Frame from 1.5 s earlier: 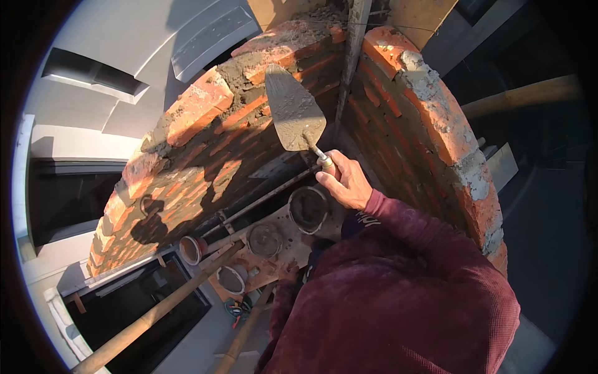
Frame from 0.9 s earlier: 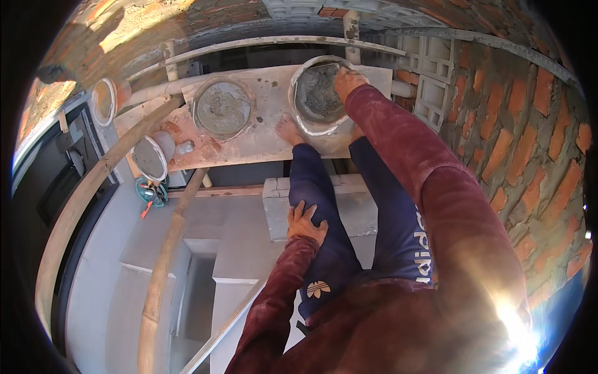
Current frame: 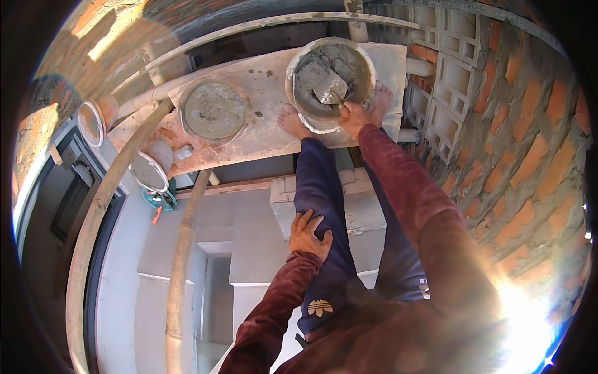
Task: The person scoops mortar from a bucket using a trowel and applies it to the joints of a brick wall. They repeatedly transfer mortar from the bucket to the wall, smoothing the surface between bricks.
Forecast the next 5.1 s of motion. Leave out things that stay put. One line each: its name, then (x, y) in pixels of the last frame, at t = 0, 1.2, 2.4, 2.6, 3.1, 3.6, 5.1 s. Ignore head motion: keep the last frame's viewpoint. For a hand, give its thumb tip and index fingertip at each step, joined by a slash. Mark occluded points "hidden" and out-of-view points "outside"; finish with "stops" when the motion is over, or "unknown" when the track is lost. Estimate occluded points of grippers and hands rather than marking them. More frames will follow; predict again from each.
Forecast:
steel trowel with wooden handle: (329, 89) hidden hidden hidden hidden (351, 69) (352, 100)
left hand: (327, 233)/(320, 219) (307, 207)/(298, 185) (261, 199)/(254, 179) (265, 196)/(259, 175) (304, 225)/(293, 206) (332, 228)/(321, 211) (321, 224)/(311, 208)

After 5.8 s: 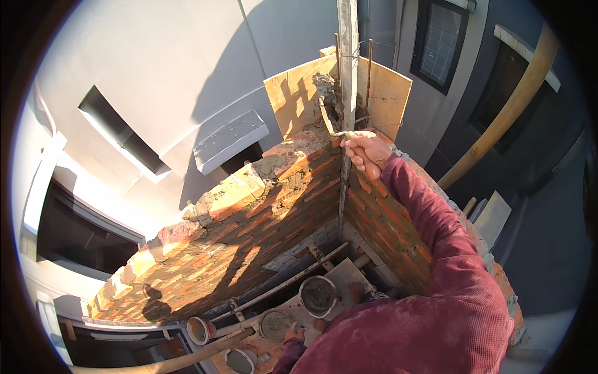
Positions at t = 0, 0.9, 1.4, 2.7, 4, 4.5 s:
steel trowel with wooden handle: (330, 123) (316, 111) (315, 116) (332, 298) (318, 302) (309, 285)
left hand: (304, 329)/(296, 323) (290, 331)/(285, 326) (281, 327)/(277, 323) (344, 354)/(338, 351) (343, 355)/(337, 352) (328, 348)/(322, 343)
right hand: (350, 143)/(344, 145) (316, 118)/(312, 122) (307, 122)/(306, 126) (338, 306)/(341, 304) (330, 313)/(332, 311) (336, 299)/(332, 290)

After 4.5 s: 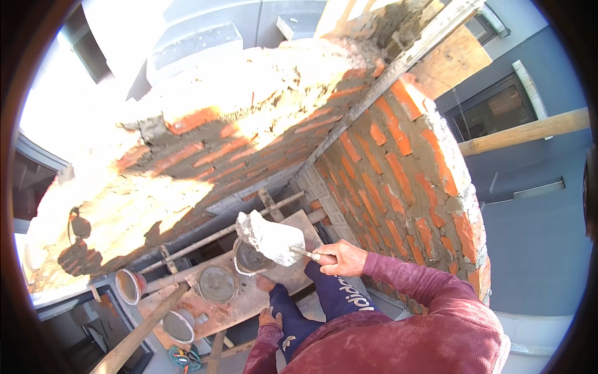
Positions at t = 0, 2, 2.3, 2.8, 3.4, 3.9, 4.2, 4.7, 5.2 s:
steel trowel with wooden handle: (285, 244) (393, 172) (314, 246) (328, 258) (294, 232) (247, 272) (263, 259) (257, 297) (351, 193)
white mortar bucket with handle: (252, 256) (252, 256) (252, 256) (255, 248) (257, 243) (253, 299) (256, 301) (244, 309) (227, 278)
left hand: (280, 314)/(271, 306) (255, 285)/(247, 284) (247, 269)/(241, 276) (237, 266)/(241, 269) (239, 253)/(239, 253) (184, 299)/(187, 289) (182, 293)/(191, 287) (168, 290)/(184, 288) (165, 281)/(174, 270)
right hand: (326, 269)/(317, 255) (450, 186)/(422, 146) (338, 270)/(333, 254) (343, 280)/(344, 271) (323, 244)/(316, 237) (290, 285)/(275, 271) (302, 269)/(296, 261) (305, 313)/(311, 308) (421, 237)/(393, 217)

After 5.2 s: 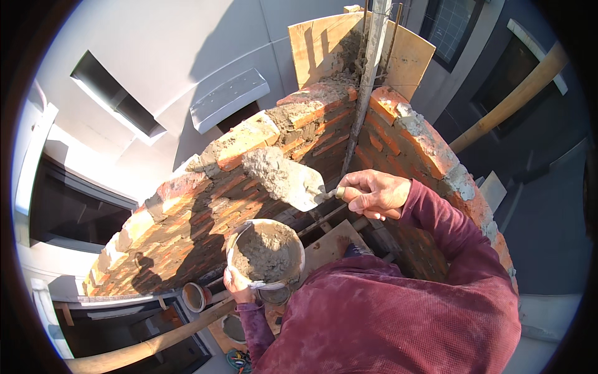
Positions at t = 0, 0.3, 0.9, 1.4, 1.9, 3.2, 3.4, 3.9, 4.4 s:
steel trowel with wooden handle: (306, 189) (348, 89) (300, 213) (294, 243) (311, 225) (341, 58) (338, 73) (286, 218) (313, 229)
white mortar bucket with handle: (266, 254) (263, 261) (268, 236) (285, 223) (286, 224) (271, 247) (268, 245) (267, 238) (287, 230)
left hand: (230, 266)/(236, 260) (225, 275)/(229, 270) (225, 238)/(233, 243) (244, 224)/(253, 231) (234, 235)/(244, 232) (216, 249)/(221, 246) (213, 251)/(219, 248) (226, 225)/(233, 234) (248, 217)/(250, 225)
right hand: (355, 207)/(344, 199) (374, 105)/(364, 110) (336, 225)/(328, 218) (323, 251)/(321, 248) (353, 237)/(347, 234) (347, 58)/(341, 60) (341, 87)/(333, 90) (318, 231)/(309, 221) (345, 237)/(341, 232)

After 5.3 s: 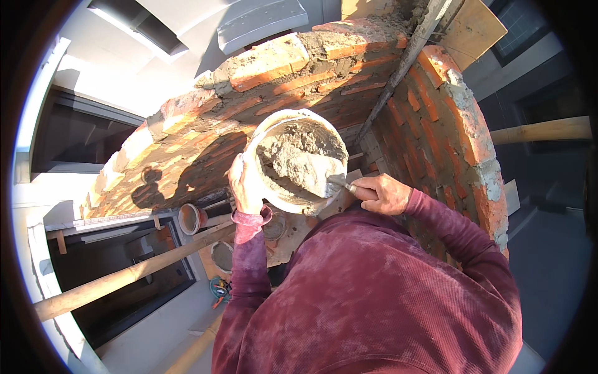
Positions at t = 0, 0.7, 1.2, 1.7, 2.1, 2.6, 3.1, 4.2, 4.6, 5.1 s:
steel trowel with wooden handle: (325, 178) (387, 30) (385, 16) (353, 59) (297, 162) (329, 184) (332, 182) (455, 56) (403, 131) (326, 167)
white mortar bucket with handle: (297, 161) (265, 177) (267, 183) (267, 180) (281, 169) (308, 175) (337, 159) (262, 188) (270, 189) (318, 160)
left hand: (245, 153)/(255, 158) (218, 181)/(225, 177) (220, 179)/(226, 180) (220, 174)/(226, 171) (236, 148)/(241, 159) (282, 139)/(282, 145) (292, 132)/(289, 146) (221, 175)/(228, 173) (227, 170)/(235, 170) (287, 123)/(282, 131)
right hand: (369, 205)/(361, 195) (412, 59)/(400, 58) (392, 20)/(387, 24) (379, 108)/(372, 107) (320, 185)/(315, 166) (341, 212)/(347, 211) (346, 209)/(339, 210) (424, 79)/(444, 77) (395, 178)/(407, 157) (346, 202)/(346, 193)

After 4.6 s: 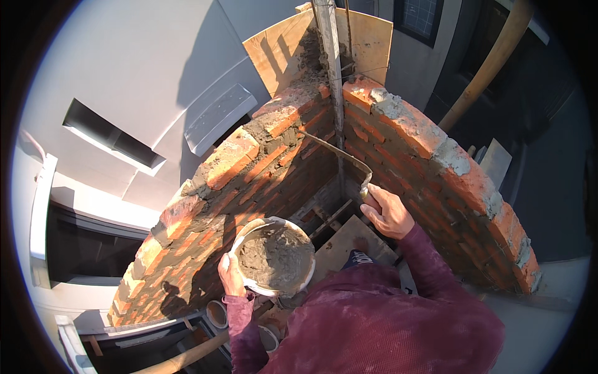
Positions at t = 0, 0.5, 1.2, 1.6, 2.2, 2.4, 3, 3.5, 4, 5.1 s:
steel trowel with wooden handle: (355, 165) (310, 221) (321, 220) (326, 221) (392, 73) (399, 84) (329, 220) (320, 218) (352, 194) (404, 106)
white mortar bucket with handle: (273, 256) (299, 218) (320, 206) (304, 211) (270, 251) (268, 254) (286, 216) (313, 199) (299, 215) (285, 256)
left hand: (231, 250)/(239, 249) (263, 197)/(263, 206) (294, 194)/(293, 207) (257, 204)/(264, 214) (234, 252)/(234, 251) (228, 256)/(227, 256) (253, 204)/(255, 217) (273, 192)/(275, 207) (252, 211)/(261, 214) (249, 264)/(250, 264)
right hand: (367, 205)/(368, 183) (337, 243)/(335, 236) (341, 232)/(334, 240) (364, 234)/(345, 242) (371, 106)/(385, 94) (373, 118)/(385, 107) (350, 227)/(356, 234) (346, 229)/(343, 240) (382, 223)/(361, 220) (421, 137)/(421, 118)

